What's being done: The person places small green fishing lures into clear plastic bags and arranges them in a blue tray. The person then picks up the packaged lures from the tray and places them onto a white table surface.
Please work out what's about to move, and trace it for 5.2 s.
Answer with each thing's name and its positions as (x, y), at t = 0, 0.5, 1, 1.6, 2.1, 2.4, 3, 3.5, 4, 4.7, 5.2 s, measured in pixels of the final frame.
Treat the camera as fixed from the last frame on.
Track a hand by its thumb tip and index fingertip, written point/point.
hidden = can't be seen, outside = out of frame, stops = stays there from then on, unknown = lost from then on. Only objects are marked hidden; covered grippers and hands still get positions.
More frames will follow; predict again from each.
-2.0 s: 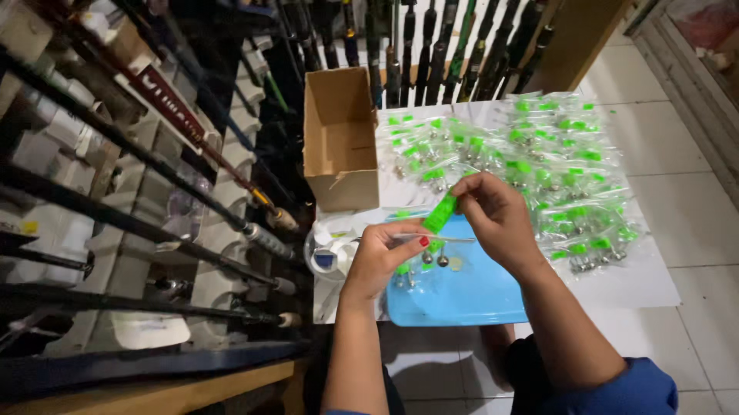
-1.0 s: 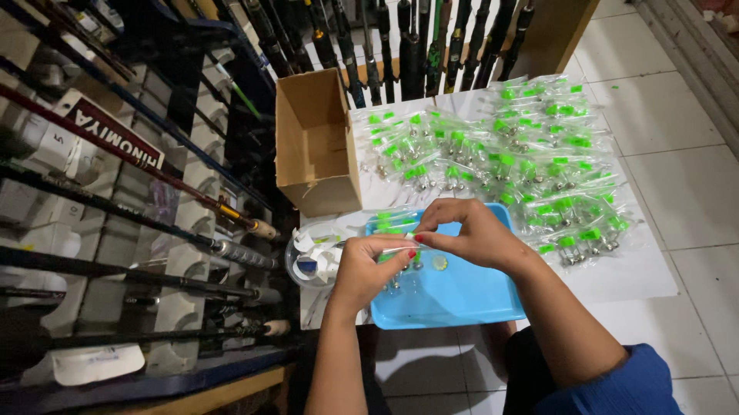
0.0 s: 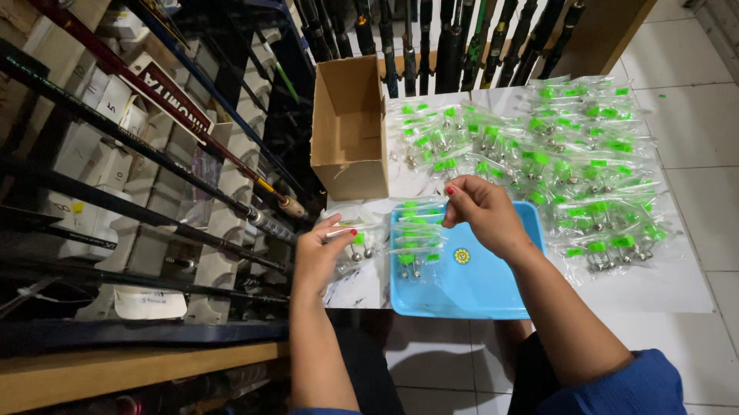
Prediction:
clear bag with green lure and bells: (357, 243) (370, 222) (403, 216) (418, 214) (422, 213) (421, 213) (425, 215) (429, 216) (434, 239) (416, 268) (417, 273)
left hand: (352, 237)/(350, 229) (355, 211)/(353, 206) (386, 206)/(386, 204) (408, 204)/(408, 198) (423, 207)/(419, 199) (415, 202)/(412, 196) (415, 203)/(415, 198) (423, 202)/(422, 197) (422, 228)/(420, 219) (403, 261)/(405, 256) (400, 262)/(405, 256)
right hand: (448, 189)/(441, 194) (453, 186)/(444, 186) (457, 187)/(456, 175) (439, 196)/(443, 175) (451, 187)/(456, 167) (428, 203)/(433, 200) (428, 199)/(433, 194) (428, 201)/(433, 199) (451, 240)/(452, 219) (433, 270)/(435, 252) (605, 245)/(597, 236)

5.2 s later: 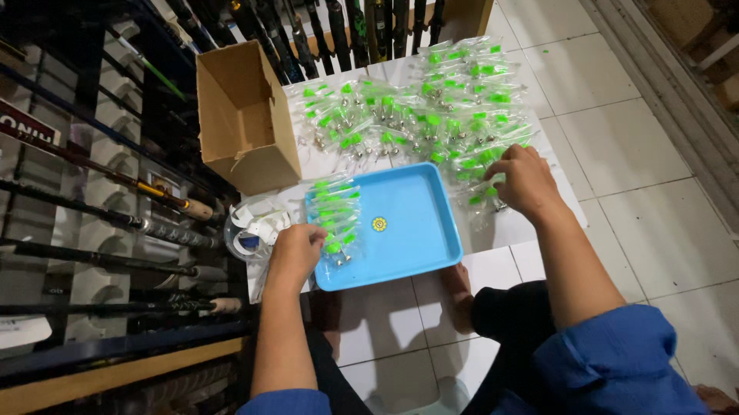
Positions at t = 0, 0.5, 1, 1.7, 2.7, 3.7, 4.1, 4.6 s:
clear bag with green lure and bells: hidden (488, 180) (433, 190) (360, 232) (341, 257) (346, 245) stops
left hand: (318, 241)/(324, 234) (319, 238)/(328, 230) (360, 205)/(374, 211) (351, 226)/(356, 214) (317, 253)/(323, 252) (341, 254)/(340, 239) stops
right hand: (496, 188)/(489, 181) (493, 188)/(493, 183) (444, 193)/(442, 192) (373, 243)/(388, 196) (354, 270)/(367, 267) (356, 239)/(371, 234) (360, 190)/(367, 180) (360, 181)/(359, 172)

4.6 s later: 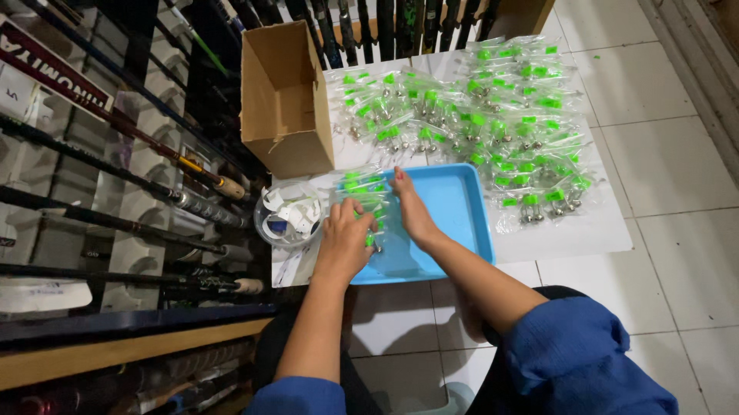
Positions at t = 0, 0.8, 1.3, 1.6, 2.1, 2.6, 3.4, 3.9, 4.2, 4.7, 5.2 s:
clear bag with green lure and bells: (529, 206) (528, 205) (481, 197) (385, 249) (372, 258) (370, 248) (371, 246) (371, 246) (371, 246) hidden hidden
clear bag with green lure and bells: hidden hidden hidden (512, 189) (512, 189) (512, 189) (524, 185) (455, 197) (375, 263) (370, 250) (372, 247)
left hand: (368, 251)/(369, 233) (369, 252)/(366, 233) (357, 253)/(357, 236) (356, 240)/(355, 236) (363, 263)/(356, 246) (359, 255)/(359, 241) (364, 249)/(361, 242) (361, 243)/(360, 238) (365, 244)/(362, 238) (363, 261)/(360, 245) (361, 253)/(358, 245)
right hand: (397, 176)/(394, 166) (520, 207)/(520, 197) (482, 179)/(486, 170) (385, 264)/(376, 238) (376, 269)/(366, 250) (369, 261)/(369, 238) (520, 180)/(521, 176) (463, 196)/(463, 179) (383, 269)/(373, 261) (371, 259)/(364, 248) (411, 218)/(410, 199)

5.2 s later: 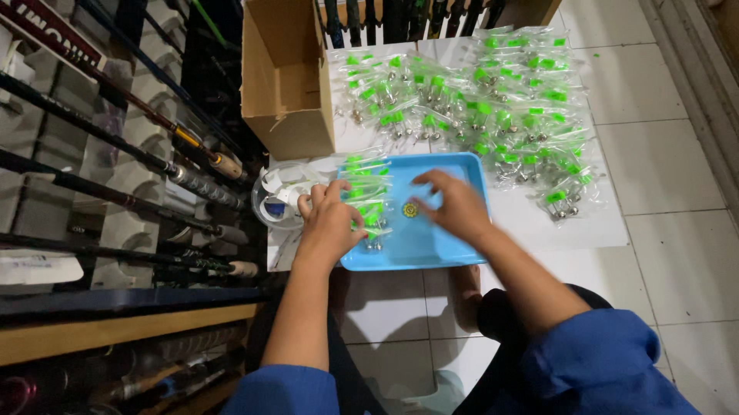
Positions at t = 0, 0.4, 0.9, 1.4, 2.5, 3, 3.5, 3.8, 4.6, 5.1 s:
clear bag with green lure and bells: (560, 203) (560, 203) (572, 199) (407, 239) (368, 246) stops
left hand: (362, 236)/(359, 228) (367, 232)/(362, 231) (369, 232)/(363, 230) (366, 233)/(362, 226) (344, 240)/(347, 239) (336, 243)/(347, 233) (329, 221)/(333, 216) (328, 217)/(336, 210) (333, 203)/(333, 197) (468, 278)/(459, 228)
right hand: (416, 203)/(415, 183) (572, 189)/(606, 162) (591, 197)/(589, 182) (427, 239)/(420, 234) (398, 259)/(393, 246) (386, 256)/(387, 248) (405, 219)/(401, 192) (402, 214)/(395, 200) (390, 185)/(398, 176) (572, 173)/(589, 157)

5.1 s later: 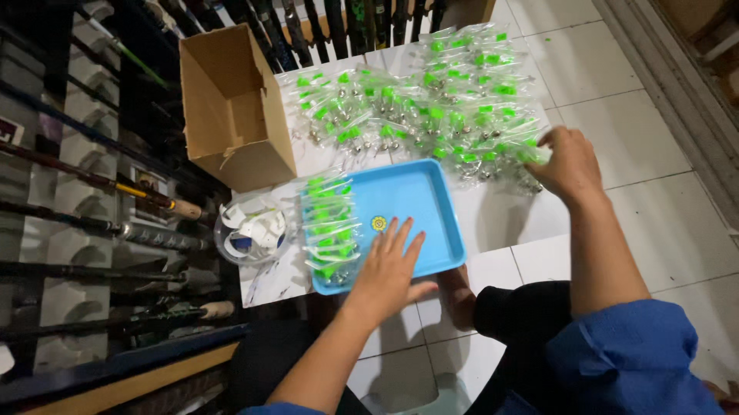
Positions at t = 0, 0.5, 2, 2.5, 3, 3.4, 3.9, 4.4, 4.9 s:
clear bag with green lure and bells: (532, 165) (523, 169) (355, 173) (365, 172) (365, 172) (365, 172) (365, 172) (365, 172) hidden
clear bag with green lure and bells: hidden hidden hidden hidden (476, 123) (477, 93) (372, 166) (373, 184) (361, 182)
left hand: (437, 286)/(423, 237) (404, 273)/(417, 242) (430, 237)/(388, 199) (423, 240)/(413, 206) (358, 194)/(361, 183) (354, 194)/(358, 182) (356, 174)/(357, 169) (358, 183)/(357, 174) (344, 181)/(345, 177)
right hand: (527, 164)/(541, 147) (521, 172)/(527, 175) (361, 161)/(358, 158) (483, 116)/(476, 108) (476, 124)/(485, 121) (494, 86)/(501, 82) (389, 175)/(384, 138) (389, 193)/(395, 189) (383, 192)/(388, 190)

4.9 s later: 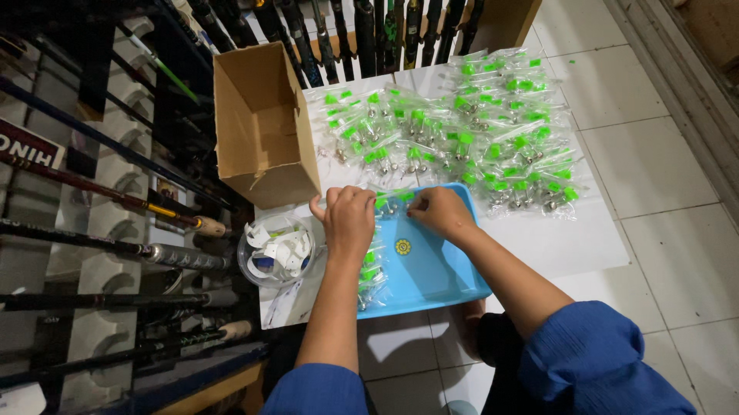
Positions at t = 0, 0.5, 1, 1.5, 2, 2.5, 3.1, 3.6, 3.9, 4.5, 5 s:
clear bag with green lure and bells: hidden hidden (485, 153) (427, 165) (405, 211) (396, 213) (393, 207) (392, 209) (389, 209) (389, 209) hidden
clear bag with green lure and bells: hidden hidden hidden hidden hidden hidden hidden (463, 154) (463, 154) (461, 153) (396, 213)
left hand: (371, 202)/(373, 199) (367, 200)/(366, 197) (370, 204)/(365, 200) (375, 196)/(371, 181) (392, 220)/(392, 206) (380, 208)/(376, 208) (375, 203)/(378, 201) (376, 206)/(377, 202) (374, 204)/(375, 201) (375, 204)/(374, 201) (371, 209)/(370, 205)
right hand: (408, 215)/(413, 212) (400, 210)/(413, 204) (475, 148)/(494, 137) (448, 163)/(444, 158) (421, 209)/(424, 207) (411, 219)/(420, 204) (409, 203)/(415, 185) (406, 219)/(418, 186) (441, 175)/(440, 162) (458, 149)/(461, 148) (426, 198)/(420, 193)

